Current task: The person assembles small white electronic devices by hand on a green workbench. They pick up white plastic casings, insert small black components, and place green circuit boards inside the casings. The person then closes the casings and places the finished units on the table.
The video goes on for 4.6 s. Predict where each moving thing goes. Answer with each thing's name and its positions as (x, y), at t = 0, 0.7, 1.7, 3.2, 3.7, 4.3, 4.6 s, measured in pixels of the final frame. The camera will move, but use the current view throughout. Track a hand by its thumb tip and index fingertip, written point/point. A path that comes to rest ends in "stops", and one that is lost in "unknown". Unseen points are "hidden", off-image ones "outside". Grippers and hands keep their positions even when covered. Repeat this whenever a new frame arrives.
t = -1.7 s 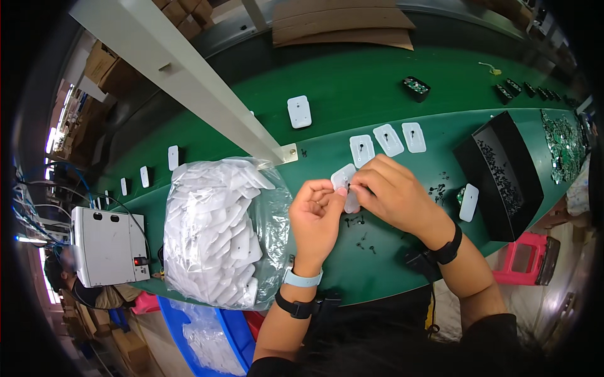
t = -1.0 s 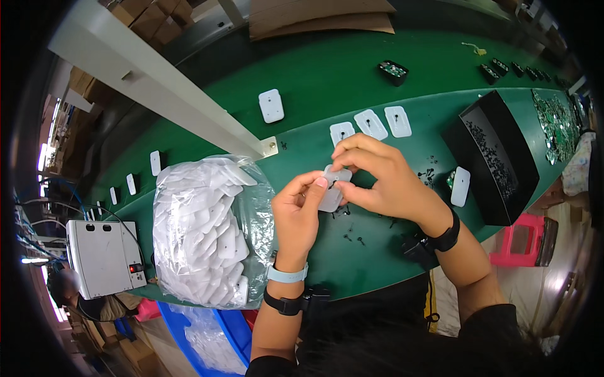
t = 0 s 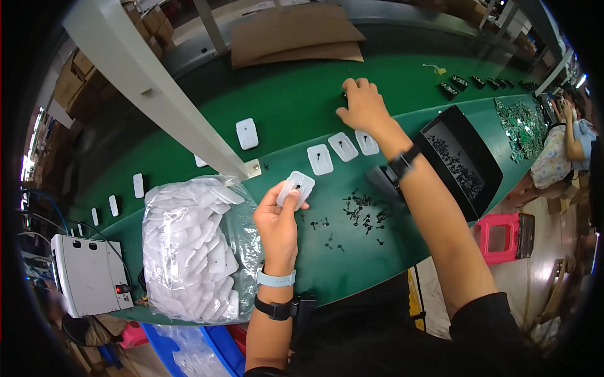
white plastic cover: (295, 189) (290, 183) (305, 172) (294, 116) stops
black housing with circuit board: (346, 96) (321, 185) (318, 173) hidden hidden hidden hidden
white plastic cover: hidden hidden hidden (233, 193) (258, 192) (293, 195) (297, 193)
left hand: (295, 191)/(295, 180) (277, 187)/(290, 174) (313, 199)/(302, 182) (244, 201)/(238, 200) (251, 201)/(243, 193) (293, 203)/(286, 180) (306, 201)/(286, 173)
right hand: (345, 108)/(349, 89) (328, 188)/(321, 165) (320, 186)/(312, 162) (320, 211)/(317, 209) (311, 218)/(309, 217) (320, 193)/(319, 189) (317, 193)/(317, 189)

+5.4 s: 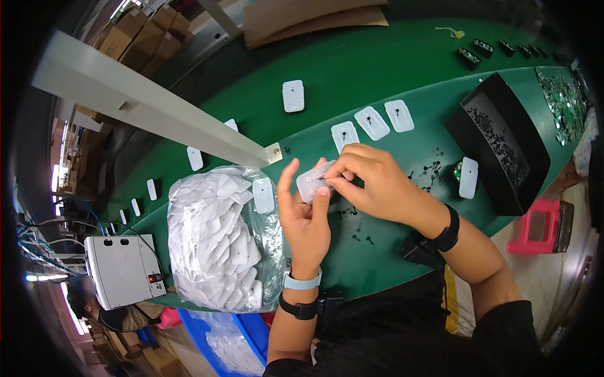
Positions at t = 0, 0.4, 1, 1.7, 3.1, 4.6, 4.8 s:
white plastic cover: (315, 181) (315, 186) (314, 190) (316, 188) (317, 188) (317, 172) (313, 168)
black housing with circuit board: (468, 58) (468, 58) (468, 58) (468, 58) (468, 58) (395, 52) (351, 153)
small black pin: (323, 179) (323, 184) (322, 189) (322, 187) (324, 187) (317, 166) (312, 163)
left hand: (323, 187)/(300, 160) (317, 187)/(306, 169) (314, 189)/(308, 174) (315, 190)/(309, 173) (316, 188)/(313, 176) (303, 178)/(321, 160) (298, 177)/(311, 153)
right hand: (334, 182)/(336, 176) (330, 189)/(326, 165) (328, 195)/(327, 173) (333, 188)/(328, 171) (333, 188)/(326, 169) (400, 57)/(399, 53) (371, 153)/(366, 119)

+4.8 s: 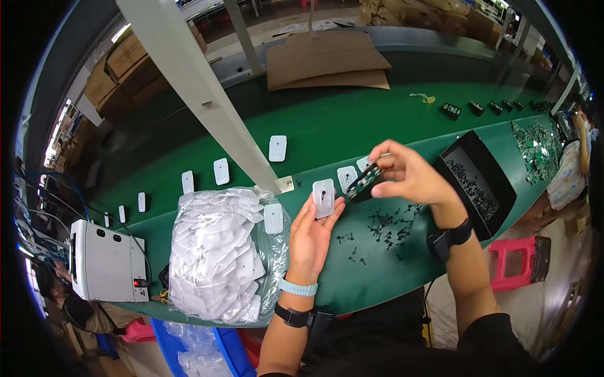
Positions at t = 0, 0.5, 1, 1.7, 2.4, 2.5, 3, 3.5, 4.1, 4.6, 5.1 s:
white plastic cover: (324, 198) (328, 203) (336, 202) (336, 204) (342, 173) (334, 165) (327, 180) stops
black housing with circuit board: (364, 183) (357, 194) (352, 201) (347, 200) (338, 189) (337, 187) (333, 182) (328, 192) (332, 192) hidden hidden
left hand: (311, 204)/(322, 187) (321, 210)/(319, 190) (334, 219)/(333, 201) (337, 212)/(323, 194) (316, 204)/(313, 193) (304, 205)/(303, 196) (310, 204)/(308, 203) (313, 209)/(311, 206) (312, 210)/(309, 208) (303, 212)/(297, 206) (284, 224)/(279, 215)
right hand: (373, 188)/(371, 163) (352, 201)/(348, 184) (348, 210)/(347, 191) (343, 207)/(344, 189) (344, 174)/(343, 157) (337, 165)/(334, 151) (331, 179)/(330, 166) (366, 194)/(366, 192) (335, 176)/(328, 164) (358, 180)/(354, 175) (344, 237)/(344, 235)

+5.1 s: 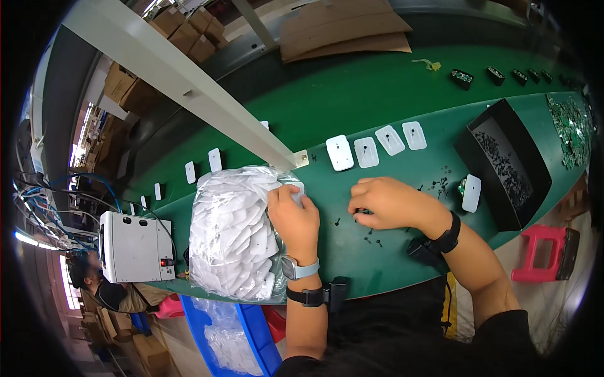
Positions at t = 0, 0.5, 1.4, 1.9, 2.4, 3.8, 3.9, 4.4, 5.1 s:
white plastic cover: (296, 192) (308, 187) (342, 189) (342, 188) (345, 193) (339, 180) (341, 180) (332, 175) (342, 177)
black housing with circuit board: (462, 78) (462, 78) (462, 78) (462, 78) (462, 78) (441, 81) (445, 79) (361, 151) (362, 176)
small black pin: hidden hidden hidden (349, 184) (347, 191) (338, 178) (343, 174) (332, 171) (343, 174)
left hand: (301, 200)/(295, 190) (317, 185)/(294, 172) (354, 199)/(339, 170) (352, 200)/(336, 173) (345, 200)/(333, 181) (335, 184)/(339, 172) (332, 180)/(345, 170) (317, 182)/(329, 161) (335, 188)/(338, 166)
right hand: (361, 215)/(361, 212) (361, 216)/(364, 211) (355, 185)/(360, 180) (355, 187)/(359, 181) (355, 192)/(356, 180) (442, 87)/(442, 78) (450, 92)/(455, 70) (378, 155)/(361, 133) (362, 180)/(362, 159)

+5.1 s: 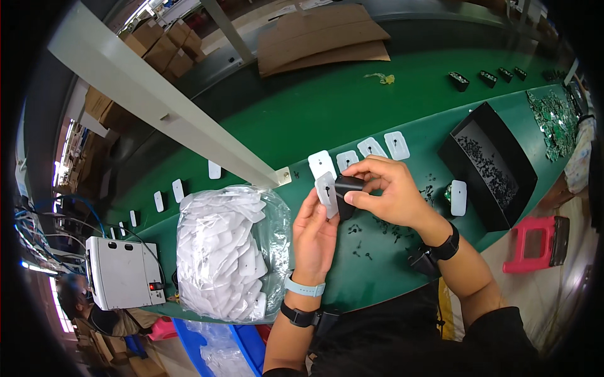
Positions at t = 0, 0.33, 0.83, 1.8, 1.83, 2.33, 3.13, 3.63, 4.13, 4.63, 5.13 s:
white plastic cover: (327, 194) (335, 195) (335, 195) (342, 205) (342, 205) (340, 220) (326, 147) (338, 118) (315, 129) stops
black housing with circuit board: (348, 195) (350, 194) (349, 195) (335, 188) (335, 188) (333, 209) hidden hidden hidden hidden hidden
white plastic cover: hidden hidden hidden hidden hidden hidden hidden hidden hidden (260, 200) (284, 208)
left hand: (320, 205)/(321, 183) (331, 210)/(332, 188) (336, 214)/(334, 192) (342, 213)/(322, 188) (340, 214)/(324, 188) (335, 218)/(326, 200) (341, 202)/(335, 195) (346, 203)/(344, 199) (300, 203)/(280, 197) (274, 207)/(268, 210) (282, 212)/(269, 221)
right hand: (348, 196)/(346, 175) (349, 198)/(348, 176) (348, 202)/(346, 178) (348, 210)/(345, 189) (349, 211)/(346, 191) (347, 214)/(351, 204) (338, 144)/(333, 125) (347, 115)/(343, 97) (363, 169)/(361, 164) (349, 227)/(344, 225) (330, 242)/(329, 237)

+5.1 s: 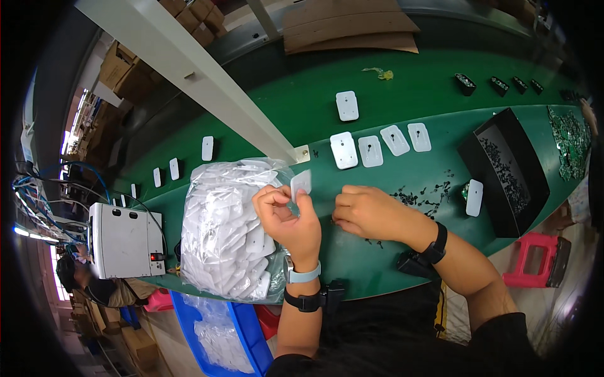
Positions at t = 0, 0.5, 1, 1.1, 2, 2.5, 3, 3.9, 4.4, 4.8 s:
white plastic cover: (301, 186) (322, 190) (339, 181) (342, 180) (345, 192) (354, 181) (350, 183) (352, 186) stops
left hand: (299, 189)/(285, 196) (309, 182)/(305, 175) (331, 184)/(330, 168) (335, 185)/(332, 168) (340, 186)/(340, 184) (347, 196)/(344, 181) (356, 201)/(351, 170) (355, 197)/(352, 173) (352, 196)/(352, 174) (346, 197)/(349, 177)
right hand: (343, 226)/(342, 220) (354, 215)/(352, 208) (357, 193)/(356, 186) (359, 191)/(357, 184) (355, 206)/(354, 201) (360, 192)/(363, 184) (361, 191)/(366, 187) (365, 186)/(370, 182) (366, 186)/(372, 183) (365, 181)/(365, 169)

